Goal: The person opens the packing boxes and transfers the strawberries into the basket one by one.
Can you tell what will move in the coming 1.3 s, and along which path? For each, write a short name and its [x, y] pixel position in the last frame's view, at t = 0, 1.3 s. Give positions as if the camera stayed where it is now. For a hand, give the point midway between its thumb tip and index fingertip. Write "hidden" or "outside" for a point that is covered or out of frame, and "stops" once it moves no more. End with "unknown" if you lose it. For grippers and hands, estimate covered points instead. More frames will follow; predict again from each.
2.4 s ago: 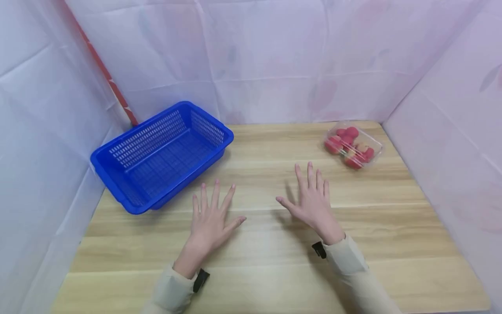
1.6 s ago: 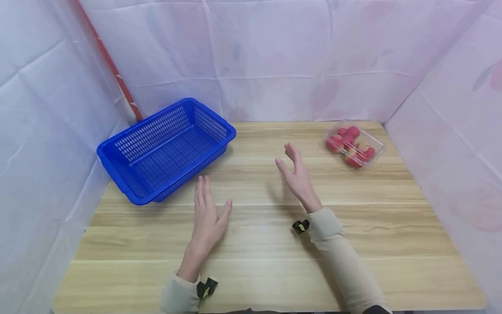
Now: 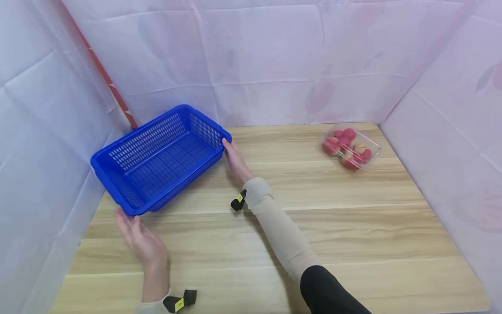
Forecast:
blue plastic basket: [162, 160] [177, 163]
left hand: [128, 217] [159, 218]
right hand: [229, 134] [244, 130]

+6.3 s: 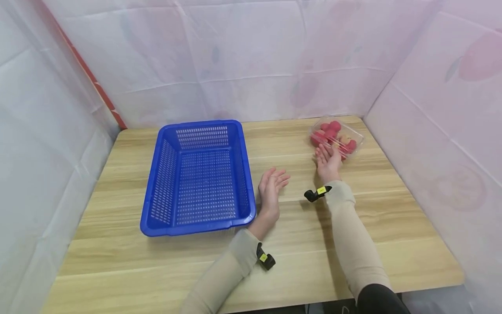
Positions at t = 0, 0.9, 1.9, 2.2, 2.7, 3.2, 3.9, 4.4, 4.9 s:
clear plastic strawberry box: [336, 140] [333, 142] [313, 150] [308, 153] [301, 164] stops
red strawberry: [334, 126] [334, 126] [308, 137] [301, 140] [291, 152] [291, 158] stops
red strawberry: [331, 134] [331, 134] [307, 146] [302, 150] [294, 164] [296, 169] stops
left hand: [284, 171] [283, 171] [276, 169] [276, 170] [283, 173] [288, 180] [292, 188] stops
right hand: [338, 143] [337, 149] [321, 161] [317, 166] [314, 180] [316, 192] [295, 192] [295, 189] [299, 188]

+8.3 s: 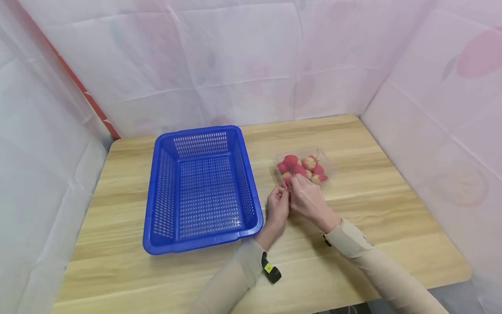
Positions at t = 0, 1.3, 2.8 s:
right hand: [304, 189] [295, 129] [284, 130]

